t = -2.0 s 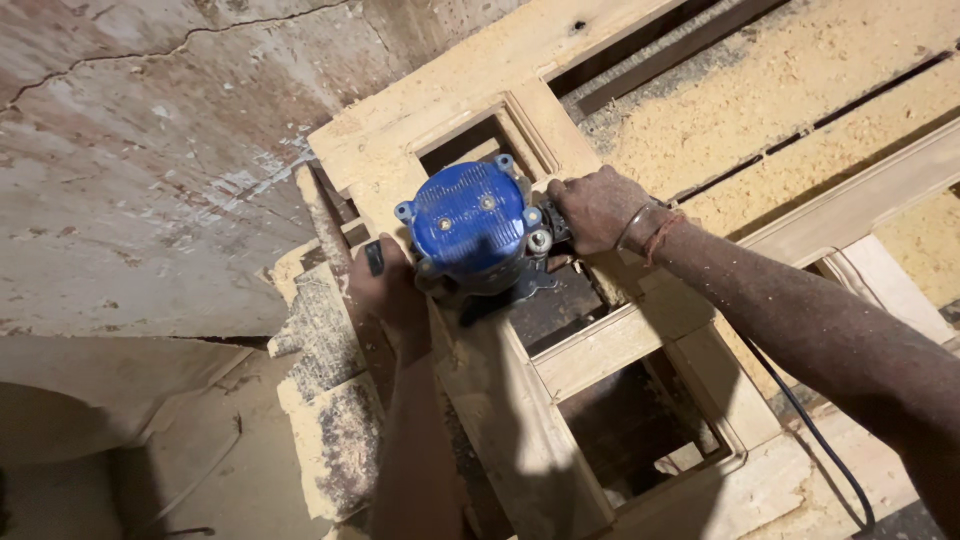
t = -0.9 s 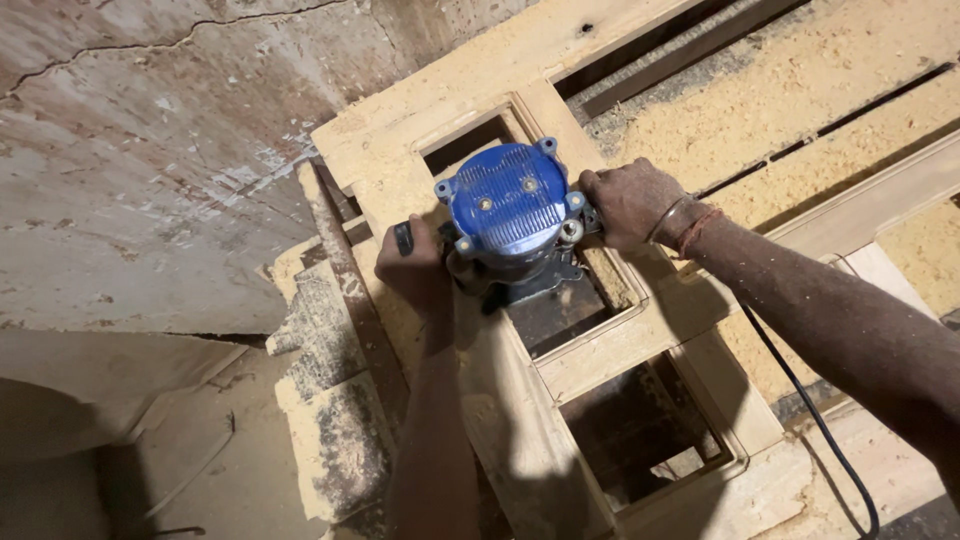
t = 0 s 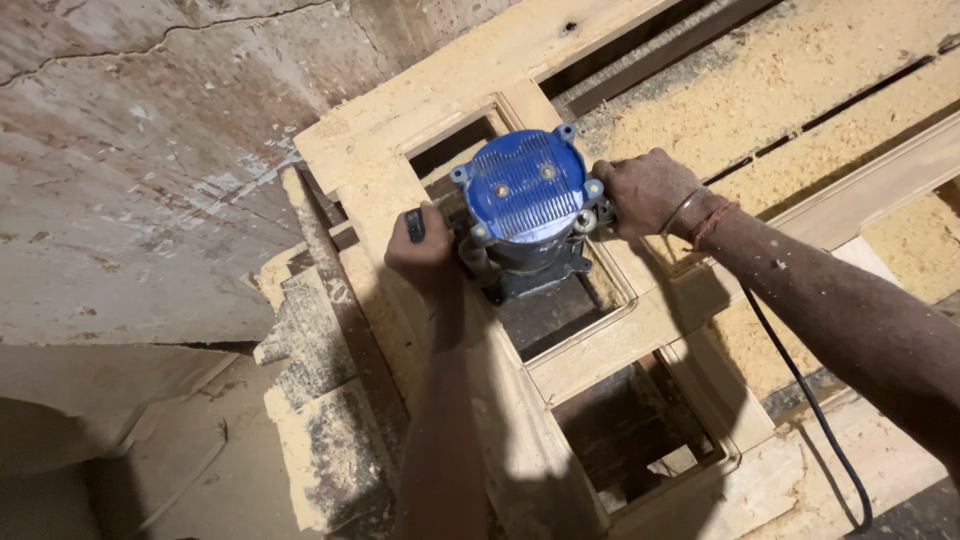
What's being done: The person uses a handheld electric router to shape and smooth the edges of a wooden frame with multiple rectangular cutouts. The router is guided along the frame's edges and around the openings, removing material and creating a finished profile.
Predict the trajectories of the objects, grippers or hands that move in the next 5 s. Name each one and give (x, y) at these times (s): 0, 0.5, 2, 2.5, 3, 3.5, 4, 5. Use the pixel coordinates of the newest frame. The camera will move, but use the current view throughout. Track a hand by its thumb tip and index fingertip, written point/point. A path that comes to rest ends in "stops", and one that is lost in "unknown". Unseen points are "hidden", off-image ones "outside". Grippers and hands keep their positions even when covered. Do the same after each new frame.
blue electric router: (530, 212) (541, 205) (579, 187) (585, 184) (593, 180) (587, 180) (593, 193) (631, 202)
left hand: (424, 205)/(437, 225) (438, 194)/(448, 214) (475, 169)/(475, 177) (479, 163)/(475, 170) (484, 159)/(480, 166) (484, 158)/(480, 168) (490, 174)/(487, 185) (516, 192)/(513, 199)
right hand: (588, 233)/(600, 179) (598, 232)/(615, 173) (655, 203)/(653, 160) (664, 204)/(660, 160) (669, 203)/(675, 171) (660, 199)/(661, 158) (671, 210)/(667, 164) (689, 232)/(704, 209)

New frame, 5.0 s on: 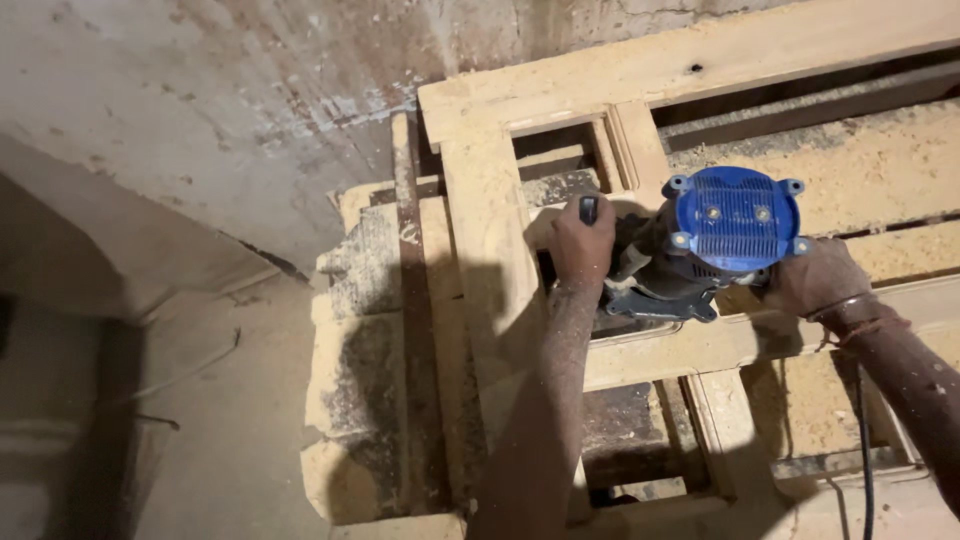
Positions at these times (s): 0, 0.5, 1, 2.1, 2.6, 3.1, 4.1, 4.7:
blue electric router: (705, 245) (724, 261) (733, 288) (702, 238) (697, 226) (728, 292) (642, 326) (567, 334)
left hand: (605, 198)/(599, 205) (617, 214)/(601, 223) (626, 235)/(611, 242) (604, 190)/(597, 194) (603, 181)/(595, 187) (624, 239)/(610, 244) (552, 269)/(543, 280) (485, 292)/(487, 305)
right hand: (749, 292)/(770, 276) (759, 297)/(783, 283) (766, 321)/(772, 304) (748, 278)/(762, 262) (747, 267)/(758, 253) (760, 332)/(779, 318) (682, 365)/(719, 310) (637, 362)/(663, 316)

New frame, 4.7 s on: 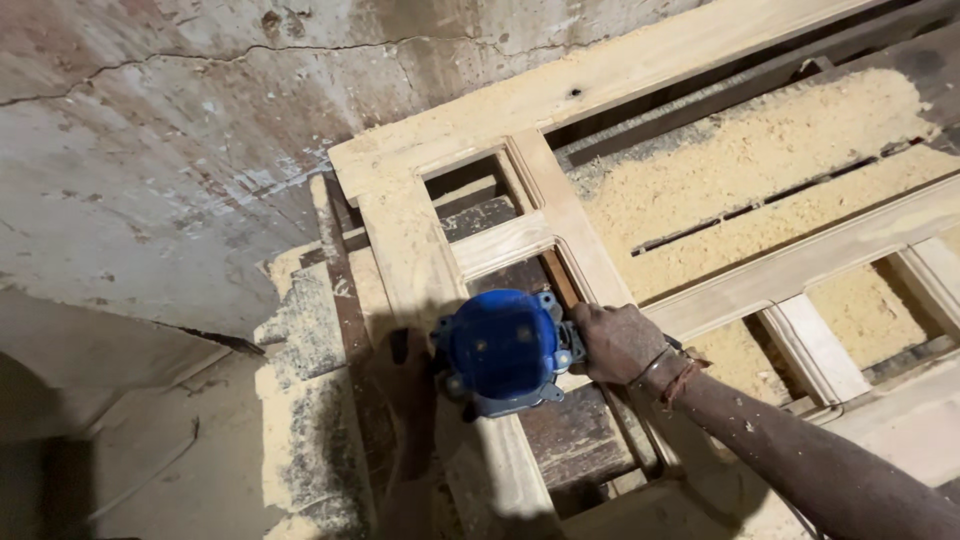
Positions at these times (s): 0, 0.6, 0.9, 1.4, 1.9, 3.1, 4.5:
blue electric router: (502, 355) (479, 314) (459, 283) (461, 258) (535, 231) (472, 165) (515, 144)
left hand: (416, 331)/(422, 344) (396, 294)/(403, 316) (384, 265)/(393, 289) (386, 244)/(394, 265) (448, 212)/(450, 225) (404, 142)/(410, 159) (443, 116)/(443, 133)
right hand: (574, 367)/(587, 319) (557, 327)/(564, 285) (552, 292)/(547, 260) (551, 273)/(548, 239) (590, 261)/(606, 222) (544, 191)/(552, 156) (578, 178)/(578, 130)

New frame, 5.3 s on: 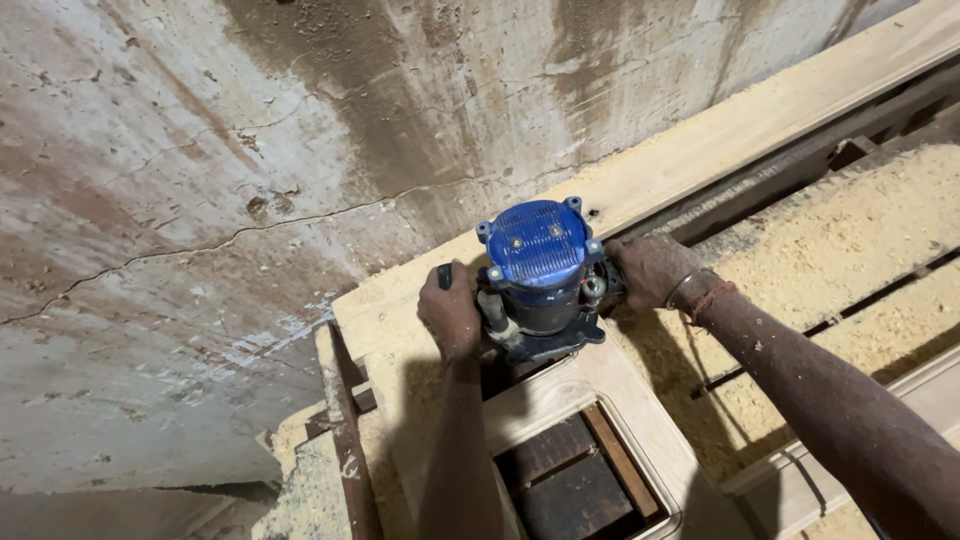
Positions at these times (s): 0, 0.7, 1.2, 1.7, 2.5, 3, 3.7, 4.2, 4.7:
blue electric router: (540, 278) (547, 287) (553, 294) (562, 304) (575, 309) (582, 310) (580, 312) (571, 319) (555, 328)
left hand: (458, 261)/(458, 275) (463, 271)/(464, 285) (468, 278)/(467, 290) (474, 285)/(473, 297) (481, 289)/(478, 300) (486, 288)/(480, 297) (483, 290)/(481, 301) (476, 294)/(476, 304) (459, 308)/(456, 320)
right hand: (622, 296)/(615, 252) (627, 309)/(618, 260) (624, 326)/(616, 259) (634, 326)/(631, 278) (655, 328)/(645, 284) (664, 330)/(659, 289) (665, 330)/(662, 297) (643, 341)/(650, 301) (618, 356)/(634, 311)

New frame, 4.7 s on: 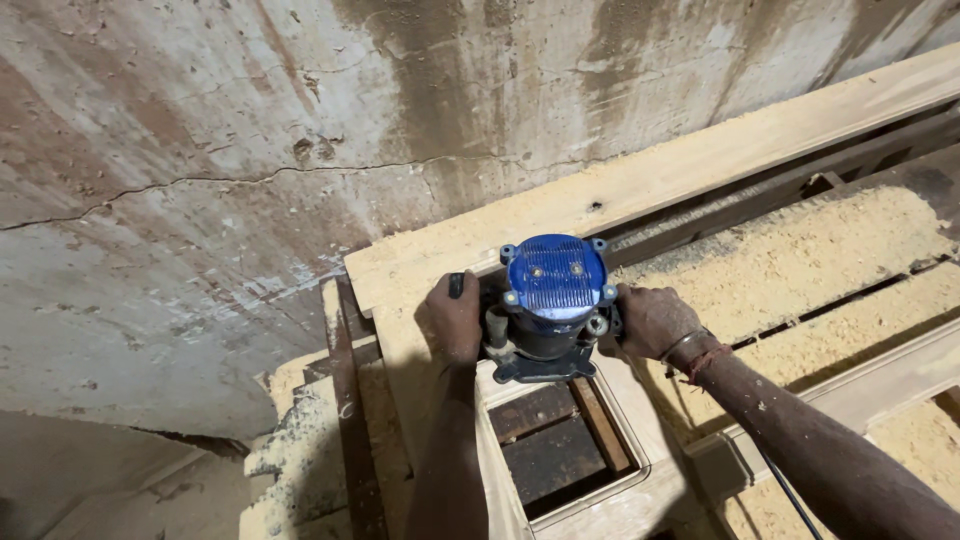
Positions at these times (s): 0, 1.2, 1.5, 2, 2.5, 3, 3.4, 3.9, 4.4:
blue electric router: (552, 305) (521, 312) (519, 314) (520, 314) (522, 315) (511, 320) (498, 324) (489, 326) (470, 333)
left hand: (470, 274)/(464, 286) (441, 283)/(436, 293) (441, 284)/(439, 297) (435, 293)/(440, 313) (433, 297)/(436, 317) (426, 304)/(430, 323) (418, 302)/(419, 322) (409, 305)/(411, 322) (393, 311)/(400, 322)
right hand: (605, 337)/(623, 299) (583, 348)/(600, 308) (582, 348)/(601, 311) (581, 344)/(597, 304) (581, 342)/(595, 297) (573, 349)/(589, 308) (569, 351)/(583, 312) (560, 358)/(574, 314) (547, 366)/(561, 321)

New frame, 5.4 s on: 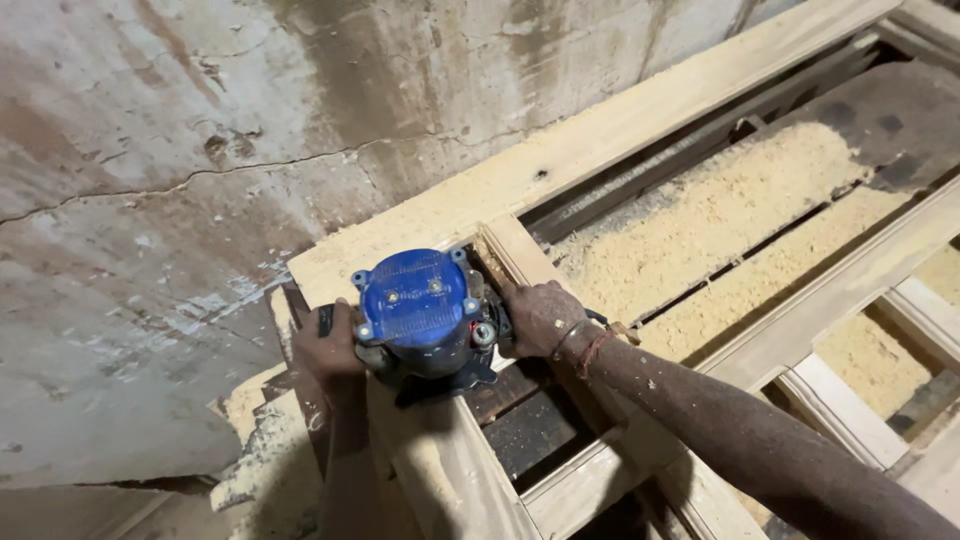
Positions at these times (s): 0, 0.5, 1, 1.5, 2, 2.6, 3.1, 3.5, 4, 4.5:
blue electric router: (425, 321) (477, 297) (501, 282) (496, 288) (468, 303) (434, 320) (427, 314) (421, 303) (415, 290) (406, 277)
left hand: (343, 303)/(347, 313) (380, 285)/(382, 298) (402, 270)/(401, 280) (397, 276)/(398, 291) (372, 301)/(375, 313) (344, 320)/(344, 322) (333, 313)/(341, 323) (327, 305)/(335, 316) (319, 291)/(329, 308) (314, 281)/(325, 298)
right hand: (505, 351)/(519, 303) (539, 325)/(546, 284) (553, 317)/(581, 294) (551, 316)/(570, 287) (534, 322)/(538, 279) (506, 338)/(513, 287) (501, 326)/(508, 281) (489, 320)/(500, 273) (506, 294)/(493, 257) (500, 283)/(484, 248)

